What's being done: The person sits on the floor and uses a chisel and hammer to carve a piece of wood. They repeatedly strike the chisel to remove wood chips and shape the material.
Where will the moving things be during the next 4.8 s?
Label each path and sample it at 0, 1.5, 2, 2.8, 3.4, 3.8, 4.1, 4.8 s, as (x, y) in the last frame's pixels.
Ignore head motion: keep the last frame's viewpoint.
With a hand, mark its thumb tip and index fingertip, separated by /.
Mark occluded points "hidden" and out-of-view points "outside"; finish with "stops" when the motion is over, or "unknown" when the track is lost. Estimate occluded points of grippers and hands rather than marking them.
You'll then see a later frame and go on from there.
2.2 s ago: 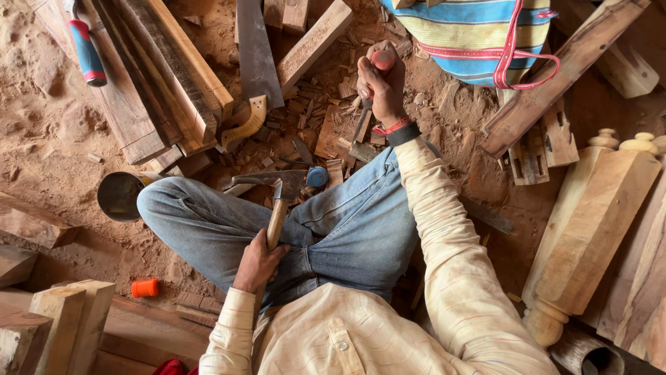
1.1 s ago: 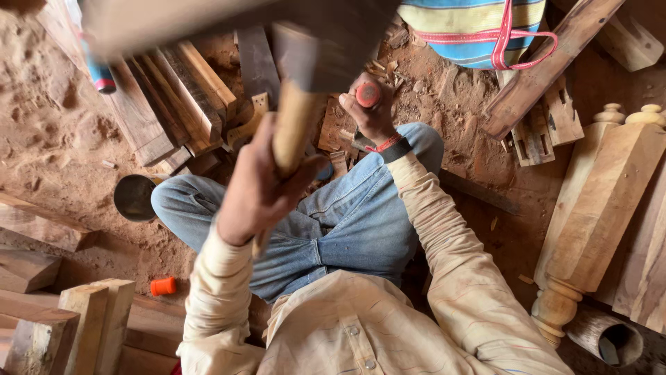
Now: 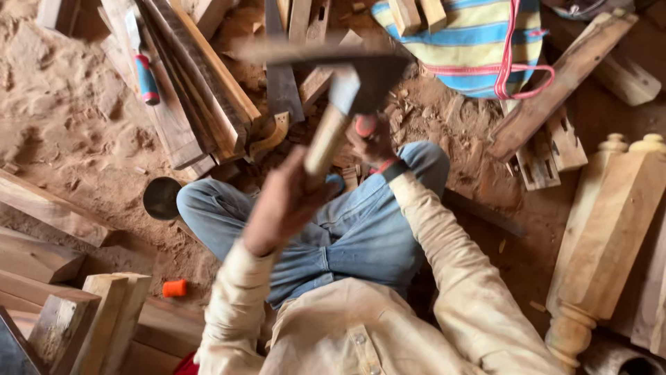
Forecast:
adze-style hammer with wooden handle: (328, 135) (303, 175) (302, 235) (300, 235) (296, 236) (293, 243) (295, 248) (304, 243)
red-handled chisel: (364, 129) (365, 112) (391, 99) (426, 141) stops
grey-brown plank with tenon end: (450, 200) (450, 200) (452, 199) (457, 197) (497, 156) (628, 154) (603, 149) (603, 149)
long reddish-brown plank: (560, 83) (560, 83) (560, 83) (560, 83) (560, 83) (560, 83) (551, 106) (551, 104)
left hand: (330, 191)/(320, 166) (307, 210)/(297, 200) (309, 264)/(299, 259) (310, 255)/(302, 254) (308, 249)/(302, 251) (305, 257)/(298, 259) (307, 263)/(299, 265) (318, 255)/(310, 257)
right hand: (352, 125)/(358, 124) (347, 104)/(354, 110) (378, 97)/(388, 95) (446, 181)/(451, 168) (504, 180)/(513, 171) (542, 150)/(552, 130) (491, 154)/(486, 138) (439, 137)/(454, 130)

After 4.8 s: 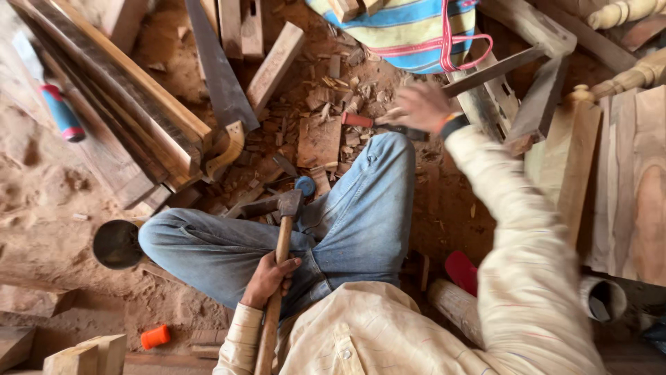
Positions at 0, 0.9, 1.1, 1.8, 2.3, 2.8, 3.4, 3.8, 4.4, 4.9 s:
adze-style hammer with wooden handle: (282, 250) (283, 250) (283, 248) (279, 256) (277, 253) (278, 252) (278, 255) (277, 256) (271, 236) (156, 239)
red-handled chisel: (379, 125) hidden hidden hidden (346, 124) (322, 87) (319, 94) (320, 94) (322, 104) (315, 112)
long reddish-brown plank: (489, 73) (408, 130) (400, 148) (400, 173) stops
left hand: (299, 259)/(291, 263) (302, 253)/(292, 260) (301, 251)/(291, 257) (297, 262)/(288, 268) (295, 263)/(286, 271) (295, 261)/(285, 268) (296, 264)/(286, 270) (297, 264)/(287, 270) (292, 257)/(280, 253) (220, 224)/(186, 213)
right hand: (391, 117)/(404, 109) (337, 124)/(323, 112) (342, 140)/(335, 122) (329, 128)/(343, 117) (355, 134)/(346, 119) (312, 71)/(315, 68) (300, 73)/(313, 82) (301, 73)/(312, 81) (303, 97)/(313, 103) (293, 113)/(308, 117)

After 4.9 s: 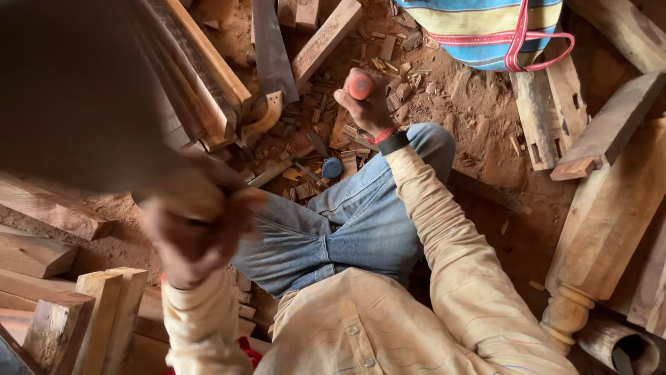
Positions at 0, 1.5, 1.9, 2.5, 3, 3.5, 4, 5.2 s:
adze-style hammer with wooden handle: (187, 193) (289, 181) (289, 224) (293, 224) (301, 213) (302, 209) (304, 215) (291, 232)
red-handled chisel: (361, 94) (384, 69) (449, 103) (453, 126) (453, 126) (453, 126) (453, 126) (443, 115)
long reddish-brown plank: (442, 175) (442, 175) (442, 175) (442, 175) (463, 160) (613, 158) (458, 133) (448, 170)
left hand: (247, 189)/(217, 173) (304, 210)/(291, 202) (302, 248)/(294, 239) (305, 243)/(295, 240) (313, 233)/(304, 230) (314, 230)/(306, 225) (318, 236)/(309, 229) (306, 251)/(298, 246)
right hand: (340, 91)/(354, 97) (388, 27)/(389, 40) (399, 102)/(396, 98) (475, 111)/(489, 106) (489, 150)/(497, 155) (555, 165)/(601, 179) (458, 134)/(450, 112) (438, 119)/(441, 110)

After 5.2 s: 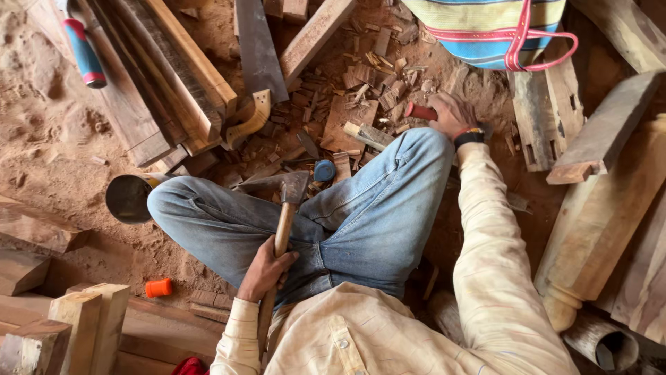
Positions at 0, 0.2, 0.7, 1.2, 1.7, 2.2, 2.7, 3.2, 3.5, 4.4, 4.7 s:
adze-style hammer with wooden handle: (282, 234) (281, 233) (280, 231) (281, 233) (285, 224) (325, 125) (287, 73) (284, 97) (320, 124) (290, 225) (286, 225)
red-handled chisel: (439, 116) (461, 74) (377, 84) (376, 82) (377, 88) (378, 110) (372, 98) (367, 99) (368, 103) (464, 98) (476, 111)
left hand: (297, 253)/(290, 248) (296, 253)/(288, 247) (295, 251)/(286, 246) (296, 252)/(287, 247) (300, 242)/(287, 238) (313, 154)/(303, 130) (309, 123)/(281, 85) (305, 145)/(281, 108) (309, 156)/(301, 129) (295, 249)/(281, 245) (293, 249)/(280, 245)
right hand: (430, 113)/(434, 103) (440, 70)/(449, 60) (354, 52)/(362, 58) (356, 45)/(366, 57) (353, 66)/(365, 74) (356, 87)/(364, 76) (347, 85)/(359, 92) (344, 86)/(355, 92) (347, 87)/(352, 83) (437, 92)/(446, 86) (447, 102)/(459, 85)

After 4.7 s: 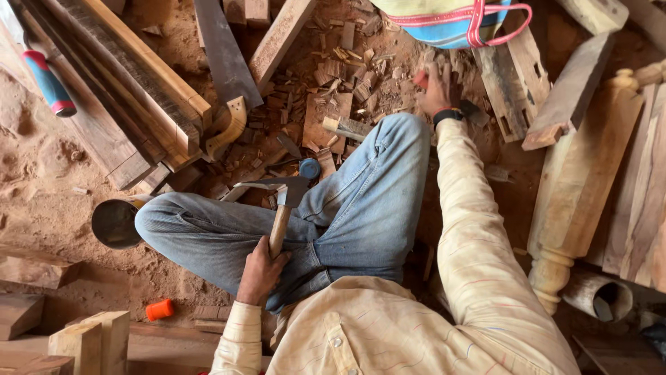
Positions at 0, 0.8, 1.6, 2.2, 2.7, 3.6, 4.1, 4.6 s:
adze-style hammer with wooden handle: (278, 229) (280, 223) (273, 226) (179, 327) (241, 294) hidden hidden (227, 306)
long reddish-brown plank: (414, 149) (426, 117) (514, 61) hidden hidden (553, 57) stops
wide pinkish plank with dark grain: (78, 112) (78, 112) (78, 112) (78, 112) (78, 112) (57, 83) (89, 85) (78, 75)
blue-handled chisel: (40, 69) (40, 69) (40, 69) (40, 69) (40, 69) (40, 69) (78, 51) (164, 9)
left hand: (288, 252)/(274, 250) (292, 238)/(278, 233) (295, 238)/(284, 232) (223, 295)/(219, 300) (250, 275)/(263, 279) (162, 119)/(90, 110) (147, 98)/(102, 81) (185, 87)/(125, 67)
right hand: (417, 88)/(426, 71) (468, 117)/(469, 110) (527, 47)/(537, 42) (399, 101)/(402, 96) (400, 102)/(401, 94) (403, 104)/(407, 99) (400, 103)/(405, 96) (407, 107)/(411, 100)

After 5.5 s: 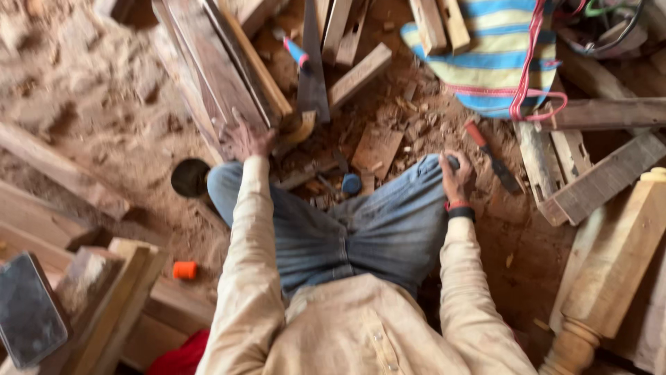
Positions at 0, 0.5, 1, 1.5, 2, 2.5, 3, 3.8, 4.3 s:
adze-style hammer with wooden handle: (261, 276) (261, 276) (261, 276) (261, 276) (261, 276) (261, 276) (261, 276) (252, 323) (257, 260)
red-handled chisel: (491, 156) (491, 156) (491, 156) (491, 156) (491, 156) (491, 156) (491, 156) (472, 144) (458, 96)
pale brown plank: (248, 68) (248, 68) (258, 90) (405, 98) (560, 50) (475, 179) (449, 200) (431, 194) (431, 194)
wide pinkish plank with dark grain: (216, 68) (214, 68) (205, 76) stops
left hand: (278, 132)/(233, 107) (276, 127)/(226, 116) (300, 165)/(248, 125) (386, 239)/(367, 170) (355, 218)/(344, 190) (343, 219)/(341, 203) (324, 238)/(321, 224) (246, 303)/(251, 315) (271, 264)/(264, 264)
right hand: (442, 157)/(448, 154) (443, 151)/(448, 148) (446, 150)/(450, 146) (451, 73)/(429, 67) (562, 42)/(576, 56) (463, 165)/(466, 150) (437, 197)/(440, 181) (464, 153)/(470, 137) (449, 93)/(457, 98)

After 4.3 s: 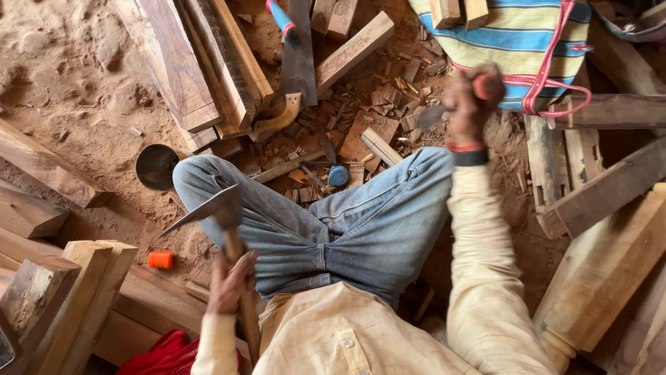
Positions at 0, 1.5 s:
adze-style hammer with wooden handle: (235, 255) (327, 116)
red-handled chisel: (466, 98) (384, 110)
left hand: (253, 254)/(247, 252) (340, 143)/(322, 122)
right hand: (458, 76)/(468, 82) (360, 116)/(367, 111)

